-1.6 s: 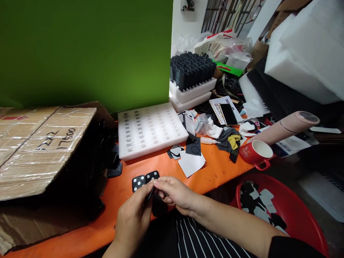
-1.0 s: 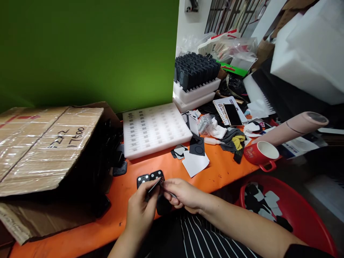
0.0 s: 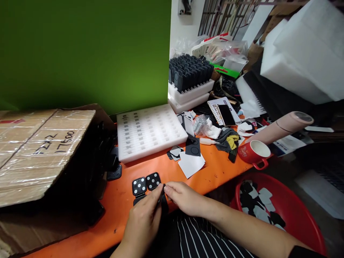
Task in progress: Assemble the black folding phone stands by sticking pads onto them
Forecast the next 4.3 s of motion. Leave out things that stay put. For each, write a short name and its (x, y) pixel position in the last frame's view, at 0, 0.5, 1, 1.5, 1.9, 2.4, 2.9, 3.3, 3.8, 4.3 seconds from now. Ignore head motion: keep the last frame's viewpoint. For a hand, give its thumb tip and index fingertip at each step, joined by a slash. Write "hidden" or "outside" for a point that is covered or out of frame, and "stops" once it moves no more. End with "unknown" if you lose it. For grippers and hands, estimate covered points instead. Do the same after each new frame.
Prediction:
black folding phone stand: (162, 200) (175, 186) (173, 186) (169, 186) stops
small metal tool: (172, 188) (176, 187) (178, 186) (172, 184) (173, 183) (180, 187) (189, 174) (198, 158) (198, 168) (197, 166)
white backing sheet: (191, 164) (191, 164) (191, 164) (191, 164) (191, 164) (191, 164) (192, 161) (204, 147) stops
left hand: (158, 202)/(165, 185) (169, 177)/(168, 167) (172, 205)/(171, 184) (170, 206)/(167, 183) (170, 205)/(166, 184) (170, 206)/(166, 184) (170, 204)/(168, 184) (171, 202)/(170, 182) (173, 207)/(168, 182) (103, 207)/(90, 200)
right hand: (161, 187)/(168, 198) (179, 174)/(181, 181) (176, 187)/(172, 176) (172, 188)/(170, 178) (171, 187)/(172, 176) (178, 185)/(177, 180) (186, 175)/(187, 165) (196, 160)/(195, 155) (197, 168)/(194, 167) (198, 167)/(195, 163)

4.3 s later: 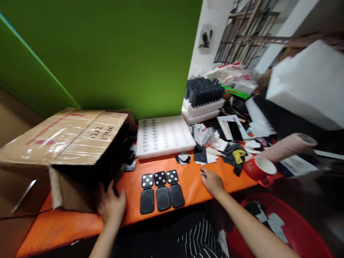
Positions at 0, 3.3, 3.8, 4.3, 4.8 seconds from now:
black folding phone stand: hidden hidden (175, 214) (167, 210) (169, 199)
small metal tool: (203, 173) hidden (207, 180) (184, 181) (174, 190)
right hand: (204, 173)/(201, 170) (223, 147)/(224, 149) (204, 177)/(202, 182) (184, 180)/(180, 184) (175, 190)/(174, 196)

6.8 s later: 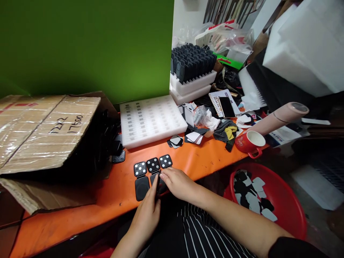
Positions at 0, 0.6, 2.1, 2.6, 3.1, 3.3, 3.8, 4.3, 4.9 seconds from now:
black folding phone stand: (157, 190) (148, 199) (147, 201) (158, 200) (181, 167) stops
black folding phone stand: hidden hidden hidden hidden hidden hidden hidden (118, 157) (117, 174)
small metal tool: hidden (159, 187) (161, 195) (173, 183) (189, 164) (186, 164) (189, 160) (189, 161) (193, 152)
left hand: (158, 199)/(157, 177) (160, 195)/(158, 180) (152, 192)/(153, 184) (161, 194)/(161, 186) (177, 177)/(175, 161) (180, 181)/(178, 164) (140, 165)/(138, 159) (124, 156)/(114, 153) (111, 183)/(109, 180)
right hand: (160, 175)/(163, 183) (153, 187)/(156, 193) (155, 189)/(156, 195) (168, 175)/(171, 183) (184, 166)/(187, 171) (182, 166)/(187, 168) (186, 159)/(188, 161) (186, 160)/(185, 161) (190, 152)/(188, 153)

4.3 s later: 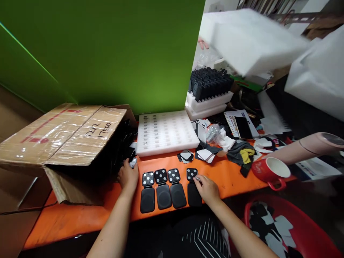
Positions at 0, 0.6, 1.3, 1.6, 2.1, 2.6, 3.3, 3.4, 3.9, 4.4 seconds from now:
black folding phone stand: (131, 163) (128, 180) (163, 204) (165, 199) (165, 197) (167, 199) (164, 200) stops
small metal tool: (198, 179) (204, 170) (176, 190) (170, 191) (168, 198) (170, 199) (167, 201) (169, 197) (167, 198) (165, 204)
left hand: (136, 163)/(128, 159) (122, 188)/(120, 185) (164, 200)/(168, 186) (166, 210)/(167, 185) (166, 208)/(165, 182) (170, 216)/(167, 184) (170, 215)/(165, 186) (170, 219)/(166, 187) (168, 213)/(164, 187) (171, 210)/(166, 186)
right hand: (195, 178)/(194, 179) (201, 171)/(198, 170) (173, 189)/(170, 191) (168, 192)/(168, 195) (162, 199)/(165, 203) (165, 203)/(168, 202) (163, 205)/(166, 204) (163, 203)/(166, 200) (160, 205)/(164, 204) (163, 206)/(165, 204)

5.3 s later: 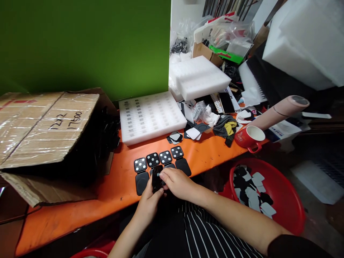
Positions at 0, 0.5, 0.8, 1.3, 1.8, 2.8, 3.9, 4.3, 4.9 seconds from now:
black folding phone stand: (159, 186) (159, 185) (160, 185) (160, 186) (159, 183) (153, 194) (158, 183) (166, 187) (176, 174)
small metal tool: hidden hidden hidden (166, 174) hidden hidden (168, 183) (177, 182) (189, 172)
left hand: (162, 187)/(159, 172) (161, 190)/(158, 169) (161, 192)/(158, 168) (162, 194)/(162, 171) (161, 192)/(158, 167) (155, 188)/(157, 180) (159, 179)/(160, 175) (166, 185)/(171, 178) (175, 163)/(175, 161)
right hand: (162, 174)/(162, 182) (161, 173)/(162, 181) (162, 170)/(161, 178) (159, 173)/(163, 181) (160, 181)/(161, 186) (159, 177)/(160, 186) (162, 177)/(164, 184) (169, 172)/(171, 180) (183, 171)/(183, 174)

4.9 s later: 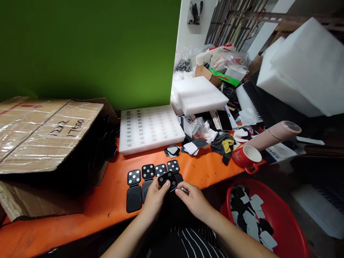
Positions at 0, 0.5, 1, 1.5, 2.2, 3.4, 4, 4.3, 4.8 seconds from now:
black folding phone stand: (170, 191) (189, 173) stops
black folding phone stand: hidden hidden hidden (109, 166) (146, 201) (143, 202) (151, 194) (153, 196) (154, 193)
small metal tool: (183, 190) (193, 169) (200, 165) (186, 176) (161, 176) (152, 222) (156, 187) (157, 189) (158, 194)
left hand: (170, 180)/(171, 177) (168, 190)/(164, 172) (136, 169)/(133, 164) (113, 170)/(116, 168) (153, 200)/(152, 191) (143, 189)/(150, 185) (155, 200)/(153, 183) (156, 204)/(156, 183) (161, 200)/(159, 181)
right hand: (177, 189)/(177, 192) (191, 170)/(191, 171) (197, 164)/(195, 164) (179, 175)/(177, 173) (153, 179)/(155, 182) (145, 225)/(139, 216) (155, 187)/(155, 190) (151, 198)/(154, 193) (152, 197)/(154, 199)

